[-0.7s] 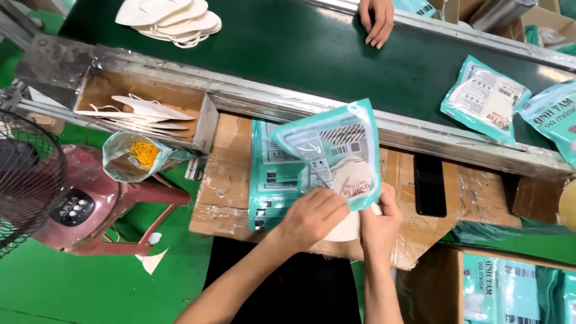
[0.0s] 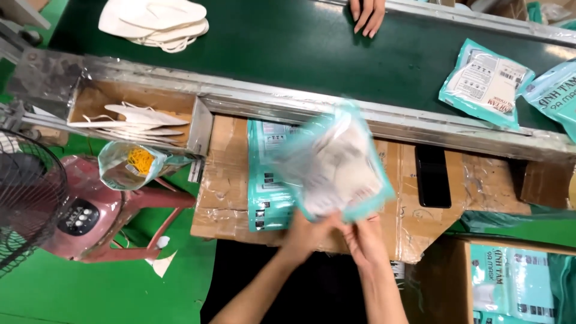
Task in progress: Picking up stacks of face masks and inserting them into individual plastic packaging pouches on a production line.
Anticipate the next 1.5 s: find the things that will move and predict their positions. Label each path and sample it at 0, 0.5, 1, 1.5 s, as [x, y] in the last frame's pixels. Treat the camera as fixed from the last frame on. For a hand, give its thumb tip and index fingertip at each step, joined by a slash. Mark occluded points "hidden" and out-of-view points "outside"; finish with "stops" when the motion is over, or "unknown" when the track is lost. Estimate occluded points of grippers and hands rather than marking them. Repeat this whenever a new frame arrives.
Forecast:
teal and clear plastic pouch: [335, 164] [345, 220] [348, 235] [335, 217]
stack of white face masks: [338, 175] [342, 203] [347, 240] hidden
left hand: [335, 212]/[334, 200] [339, 215]/[343, 199] [322, 202]/[323, 196] [334, 228]/[330, 213]
right hand: [354, 204]/[347, 193] [355, 221]/[363, 212] [392, 206]/[391, 204] [356, 217]/[357, 209]

